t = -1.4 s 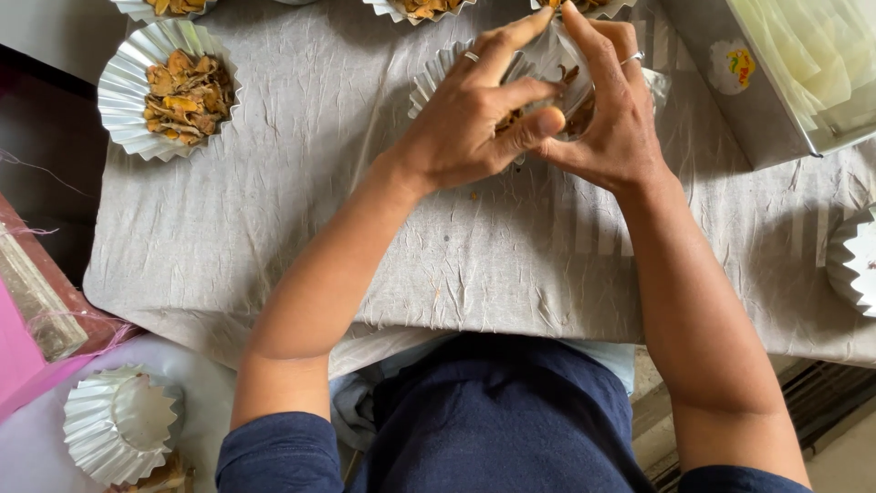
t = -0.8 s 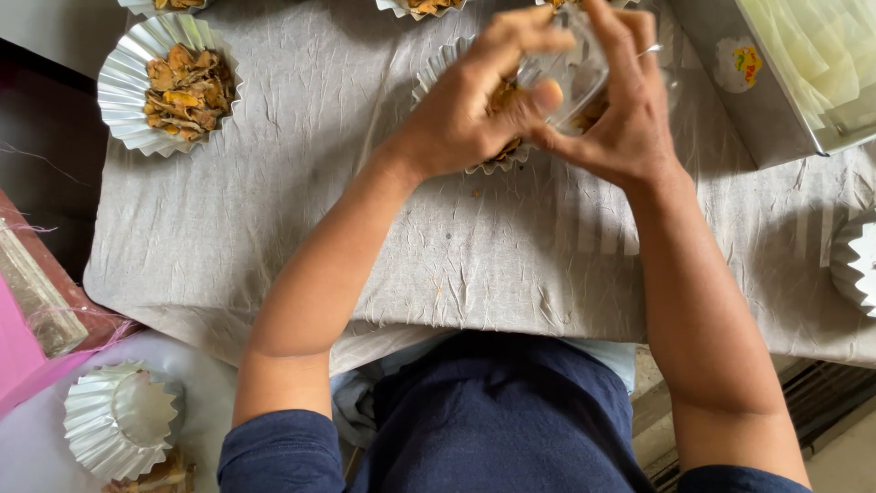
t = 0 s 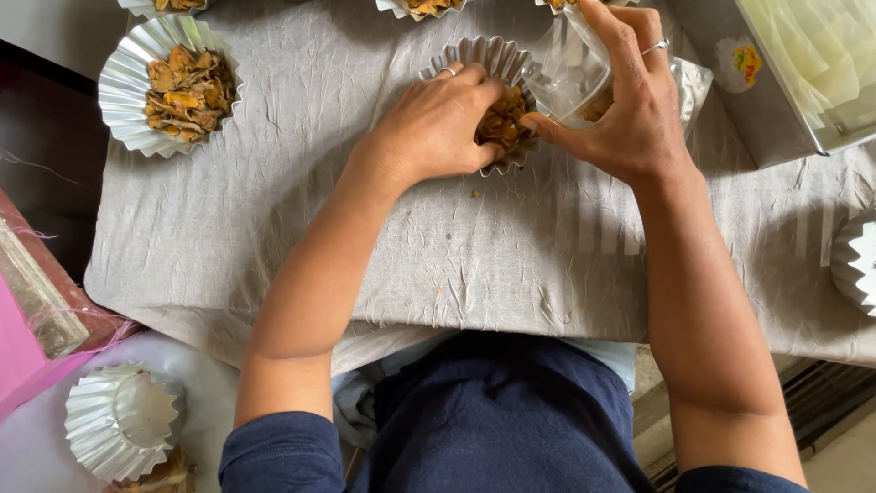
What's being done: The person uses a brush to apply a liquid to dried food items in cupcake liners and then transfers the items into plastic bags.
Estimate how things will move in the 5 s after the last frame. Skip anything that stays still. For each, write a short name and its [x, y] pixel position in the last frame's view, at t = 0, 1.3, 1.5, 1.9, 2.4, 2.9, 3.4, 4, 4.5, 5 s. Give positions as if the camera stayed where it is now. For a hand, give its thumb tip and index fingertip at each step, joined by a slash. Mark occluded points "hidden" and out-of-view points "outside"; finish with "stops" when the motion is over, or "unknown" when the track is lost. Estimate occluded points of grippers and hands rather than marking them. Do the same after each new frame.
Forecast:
clear plastic zip bag: [586, 75] [569, 88] [566, 87] [577, 78] [585, 76] [584, 81] [575, 83] stops
bunch of dried orange-brown slices: [504, 120] [503, 65] [522, 64] [557, 82] [509, 140] [496, 135] [508, 124] [492, 70] [562, 80] [524, 143]
left hand: [505, 151]/[499, 105] [509, 81]/[522, 22] [500, 80]/[533, 19] [529, 90]/[575, 43] [488, 140]/[511, 125] [477, 151]/[492, 130] [488, 131]/[487, 112] [500, 85]/[497, 81] [532, 96]/[546, 68] [585, 164]/[564, 124]
right hand: [523, 116]/outside [498, 157]/[553, 12] [501, 156]/[558, 10] [525, 144]/outside [529, 127]/[594, 4] [522, 135]/outside [515, 145]/[573, 6] [514, 152]/[567, 14] [515, 151]/outside [525, 131]/[574, 15]

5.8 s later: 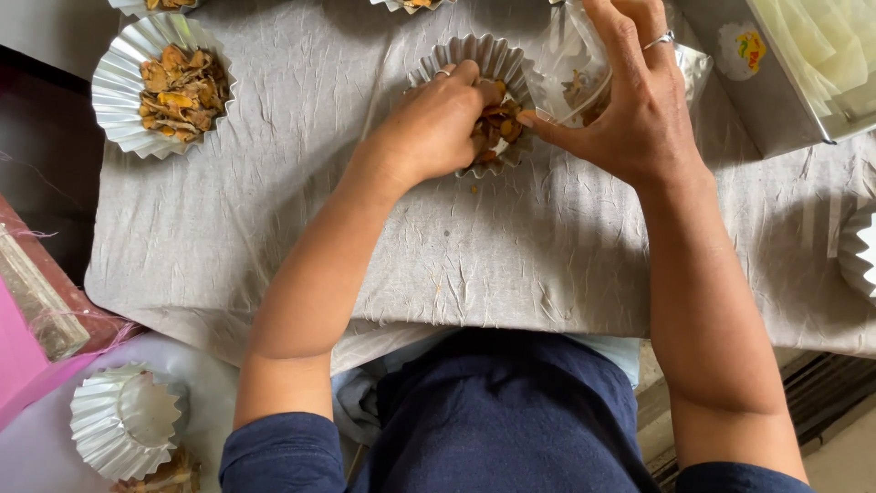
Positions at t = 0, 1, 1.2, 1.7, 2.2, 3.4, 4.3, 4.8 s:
clear plastic zip bag: [583, 75] [577, 80] [575, 79] [573, 82] [567, 81] [566, 83] [566, 81] [578, 77]
bunch of dried orange-brown slices: [498, 126] [498, 124] [501, 116] [499, 106] [489, 67] [529, 76] [567, 121] [576, 100]
left hand: [457, 143]/[486, 128] [469, 145]/[487, 116] [472, 135]/[484, 120] [476, 125]/[477, 112] [491, 77]/[493, 64] [514, 81]/[556, 33] [543, 114]/[559, 115] [553, 127]/[560, 85]
right hand: [518, 112]/outside [520, 115]/[572, 1] [517, 121]/[569, 5] [514, 140]/[569, 4] [508, 152]/[572, 1] [499, 133]/outside [505, 137]/[558, 3] [522, 126]/outside

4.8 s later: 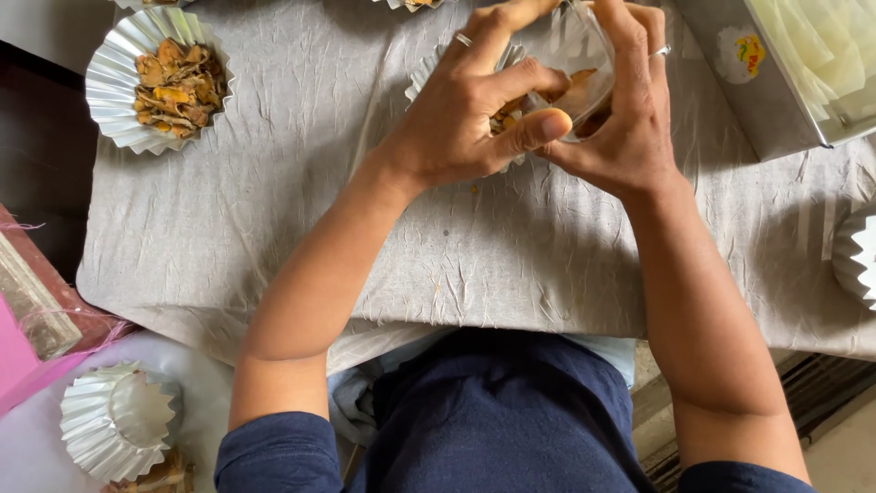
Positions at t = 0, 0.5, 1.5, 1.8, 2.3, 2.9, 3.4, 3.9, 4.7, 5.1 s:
clear plastic zip bag: [583, 75] [620, 58] [586, 75] [566, 82] [571, 86] [627, 63] [617, 65] [602, 72] [592, 82] [572, 93]
bunch of dried orange-brown slices: [580, 99] [616, 61] [485, 111] [500, 67] [548, 80] [624, 63] [617, 65] [602, 72] [592, 87] [564, 101]
left hand: [558, 125]/[564, 83] [491, 118]/[527, 102] [479, 119]/[485, 119] [506, 79]/[504, 78] [518, 84]/[575, 26] [435, 115]/[468, 103] [479, 127]/[518, 106] [484, 151]/[488, 132] [489, 82]/[497, 79] [543, 67]/[567, 35]
right hand: [525, 124]/outside [556, 86]/outside [518, 123]/outside [505, 144]/[560, 6] [502, 135]/outside [545, 101]/outside [537, 105]/outside [526, 115]/outside [522, 135]/outside [502, 146]/[579, 5]

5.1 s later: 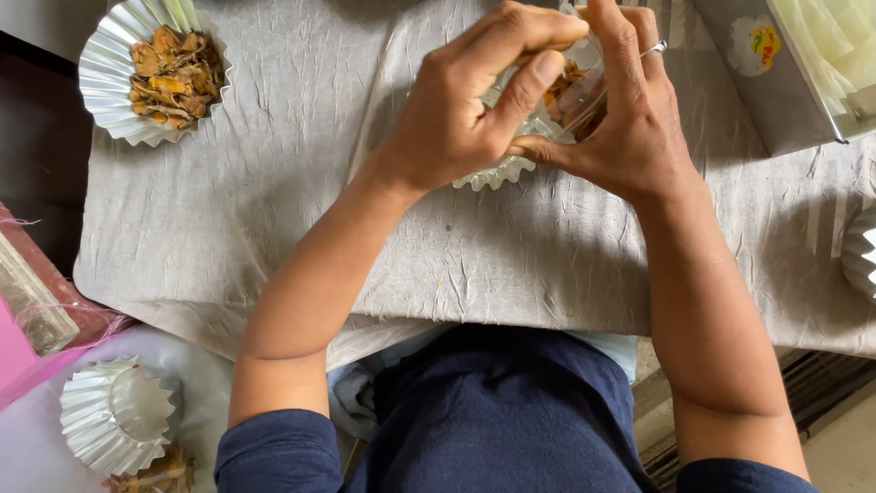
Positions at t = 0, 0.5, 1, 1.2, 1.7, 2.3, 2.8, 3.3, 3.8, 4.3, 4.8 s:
bunch of dried orange-brown slices: [572, 96] [584, 82] [580, 85] [582, 82] [583, 83] [583, 83] [585, 85] [584, 85] [563, 98] [573, 92] [571, 95]
left hand: [553, 61]/[578, 28] [445, 125]/[465, 123] [444, 155]/[461, 168] [457, 139]/[481, 147] [460, 141]/[476, 159] [457, 118]/[482, 119] [472, 124]/[486, 117] [466, 136]/[491, 108] [536, 77]/[559, 47] [436, 133]/[450, 136] [448, 127]/[462, 127]
right hand: [507, 142]/outside [519, 133]/outside [518, 135]/outside [519, 134]/outside [520, 131]/outside [522, 133]/outside [521, 130]/outside [520, 129]/outside [506, 145]/[572, 5] [514, 140]/[584, 10] [511, 140]/[579, 8]

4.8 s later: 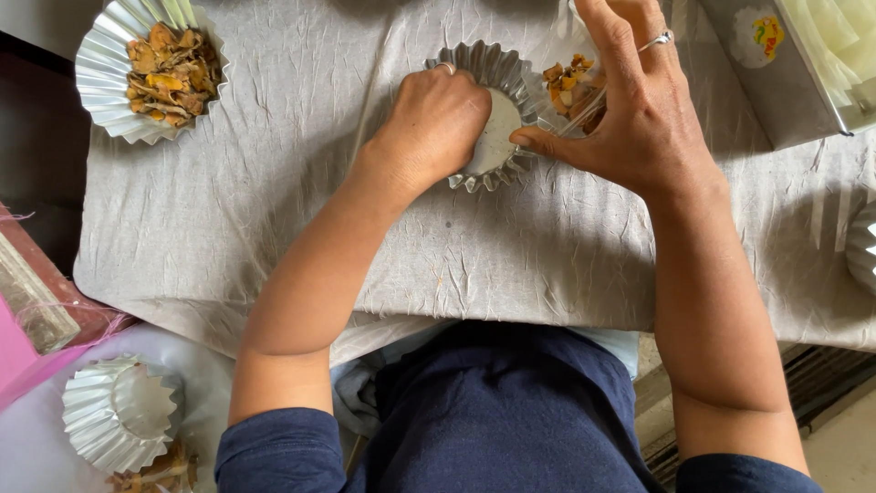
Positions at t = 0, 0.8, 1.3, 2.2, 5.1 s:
clear plastic zip bag: [575, 85] [579, 81] [597, 95] [582, 150] hidden
bunch of dried orange-brown slices: [572, 88] [578, 84] [595, 109] [577, 176] hidden
left hand: [448, 121]/[462, 122] [572, 157]/[557, 84] [558, 103]/[579, 76] [563, 108]/[529, 98] [435, 79]/[420, 94]
right hand: [512, 133]/outside [516, 132]/outside [558, 142]/outside [569, 88]/[574, 91] unknown

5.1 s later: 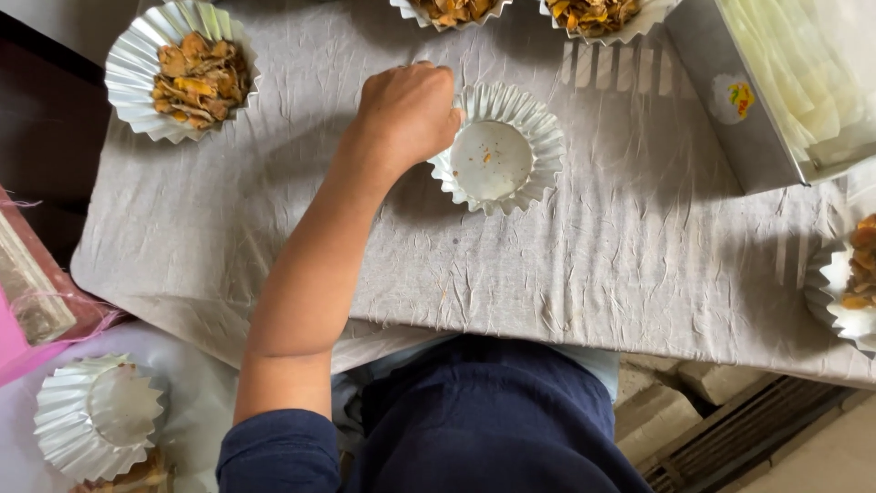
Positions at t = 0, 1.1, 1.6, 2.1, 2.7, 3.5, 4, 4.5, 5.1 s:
fluted metal cup: [495, 148] [495, 148] [495, 148] [495, 148] [496, 121] [587, 117] [595, 121] stops
fluted metal cup with dried slices: [182, 71] [182, 71] [182, 71] [182, 71] [160, 62] [435, 101] [456, 109] stops
red silicone brush with clear handle: hidden hidden hidden hidden hidden outside outside outside [391, 33]
left hand: [443, 110]/[429, 122] [439, 119]/[420, 122] [422, 108]/[417, 123] [455, 78]/[427, 90] [226, 73]/[210, 88] [469, 162]/[479, 156] unknown

